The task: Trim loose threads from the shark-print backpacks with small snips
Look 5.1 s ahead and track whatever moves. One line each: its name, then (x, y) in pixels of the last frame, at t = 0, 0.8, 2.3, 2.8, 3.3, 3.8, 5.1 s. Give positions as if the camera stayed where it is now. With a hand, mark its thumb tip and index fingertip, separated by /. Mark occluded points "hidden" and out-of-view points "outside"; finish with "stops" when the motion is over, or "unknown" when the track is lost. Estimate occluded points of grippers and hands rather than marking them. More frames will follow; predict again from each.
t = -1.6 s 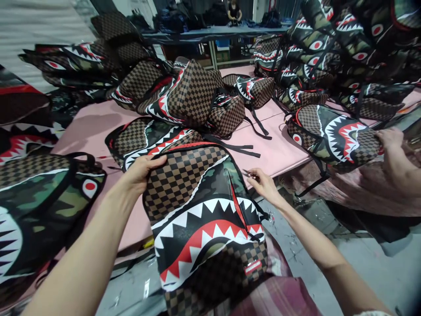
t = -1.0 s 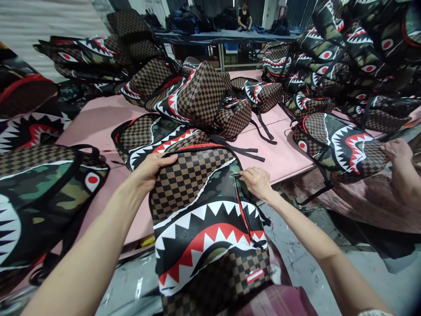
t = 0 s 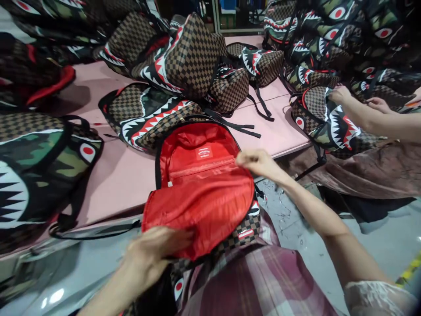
shark-print checkered and camouflage backpack: (205, 195) (202, 195) (201, 179) (210, 191) (208, 204) (202, 210) (199, 200)
small thread snips: (238, 164) (251, 199) hidden hidden (244, 186) (238, 195) (189, 160)
left hand: (168, 252)/(193, 245) (207, 168)/(205, 170) (202, 127)/(201, 125) unknown
right hand: (238, 168)/(238, 170) (251, 199)/(239, 195) (228, 147)/(223, 149) (254, 172)/(248, 181) (235, 183)/(229, 164) (228, 191)/(219, 180) (201, 157)/(199, 155)

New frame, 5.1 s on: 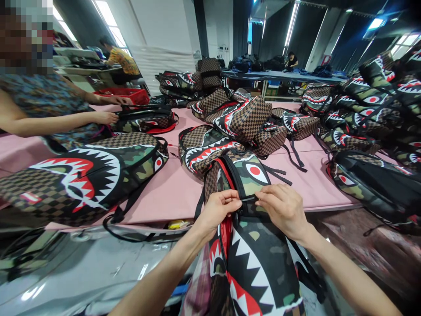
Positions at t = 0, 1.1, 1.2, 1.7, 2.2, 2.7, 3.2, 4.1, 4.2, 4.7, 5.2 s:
small thread snips: (250, 198) (249, 197) (250, 197) (252, 196) (259, 187) (250, 202) (252, 197) (257, 199) (258, 198) (279, 193) (284, 197)
left hand: (246, 203)/(241, 202) (247, 205)/(241, 202) (247, 205)/(241, 202) (248, 204)/(242, 202) (243, 189)/(240, 204) (245, 191)/(239, 201) (246, 190)/(239, 203) (246, 191)/(237, 200) (244, 190)/(237, 200) (241, 194)/(243, 196) (245, 172)/(257, 170)
right hand: (259, 199)/(259, 197) (261, 195)/(257, 195) (261, 195)/(260, 195) (261, 195)/(260, 194) (264, 193)/(262, 188) (258, 201)/(258, 198) (261, 199)/(260, 197) (260, 203)/(258, 195) (259, 202)/(257, 192) (270, 190)/(268, 191) (273, 193)/(271, 191)

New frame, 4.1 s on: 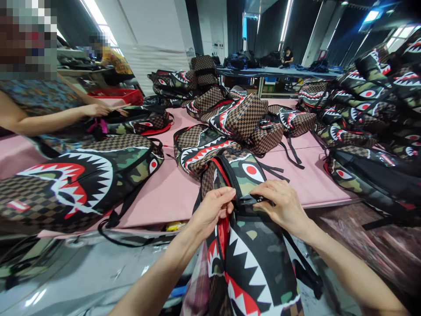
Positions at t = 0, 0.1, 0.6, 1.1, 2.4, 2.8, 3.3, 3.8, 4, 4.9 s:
shark-print checkered and camouflage backpack: (250, 239) (250, 239) (251, 238) (252, 239) (202, 244) (197, 226) (196, 223) (199, 226) (202, 227) (200, 230)
small thread snips: (253, 199) (253, 198) (275, 192) (280, 196) hidden (213, 182) (205, 175) (205, 178) (206, 178) (206, 184)
left hand: (240, 191)/(231, 200) (239, 191)/(231, 200) (236, 194)/(239, 196) (240, 171)/(253, 169) (192, 192)/(200, 185) (198, 184)/(197, 187) (198, 186)/(202, 183) (202, 188)/(201, 195) (201, 190)/(202, 194) (199, 191)/(201, 196)
right hand: (255, 203)/(253, 195) (254, 202)/(252, 191) (265, 190)/(264, 190) (269, 192)/(268, 190) (216, 201)/(212, 196) (207, 185)/(208, 185) (204, 185)/(206, 186) (204, 188)/(204, 189) stops

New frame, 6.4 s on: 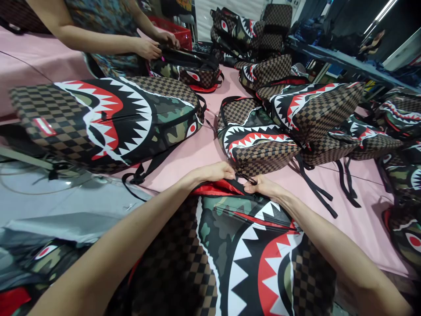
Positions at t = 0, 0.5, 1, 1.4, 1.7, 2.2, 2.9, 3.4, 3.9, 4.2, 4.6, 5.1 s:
shark-print checkered and camouflage backpack: (234, 251) (241, 254) outside outside (248, 281) (243, 264) (242, 265) (241, 264) (241, 263) stops
small thread snips: (250, 180) (253, 196) (258, 257) (261, 242) (255, 198) (242, 193) (246, 193) (242, 192) (242, 194) (241, 195) (241, 195) (238, 196)
left hand: (234, 178)/(230, 182) (235, 192)/(235, 193) (268, 232)/(253, 238) (252, 241)/(245, 230) (241, 212)/(239, 209) (237, 203)/(236, 203) (237, 203)/(236, 206) (236, 202)/(236, 204) (235, 202)/(236, 204) (235, 202)/(235, 203) (234, 203)/(235, 205) (233, 203)/(233, 201)
right hand: (246, 191)/(252, 190) (257, 202)/(252, 197) (270, 238)/(265, 236) (264, 239)/(259, 235) (253, 207)/(252, 196) (244, 197)/(243, 192) (246, 196)/(244, 190) (245, 195)/(242, 189) (245, 197)/(241, 190) (245, 197)/(241, 191) (245, 196)/(241, 190) (241, 199)/(238, 193)

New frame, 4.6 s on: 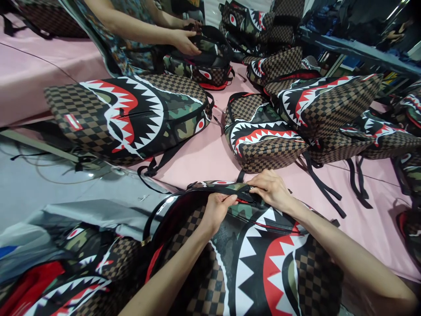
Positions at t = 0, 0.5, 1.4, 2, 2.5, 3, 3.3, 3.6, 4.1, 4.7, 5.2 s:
small thread snips: (247, 189) (244, 190) (238, 187) (240, 179) (246, 184) (252, 194) (248, 199) (258, 189) (256, 183) (257, 185) (251, 192)
right hand: (250, 190)/(247, 184) (247, 193)/(244, 187) (241, 189)/(239, 184) (235, 191)/(240, 190) (249, 193)/(245, 189) (253, 195)/(244, 194) (254, 196)/(248, 193) (255, 189)/(251, 191) (253, 191)/(252, 184) (256, 189)/(254, 184) (254, 193)/(252, 190)

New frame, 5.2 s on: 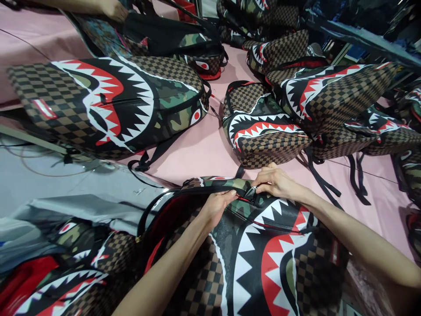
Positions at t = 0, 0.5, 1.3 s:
shark-print checkered and camouflage backpack: (243, 250) (244, 253) outside
small thread snips: (251, 190) (263, 182) (336, 266)
left hand: (239, 191)/(238, 188) (240, 192)/(241, 192) (277, 243)/(261, 247)
right hand: (254, 191)/(252, 188) (265, 187)/(264, 182) (330, 282)/(313, 256)

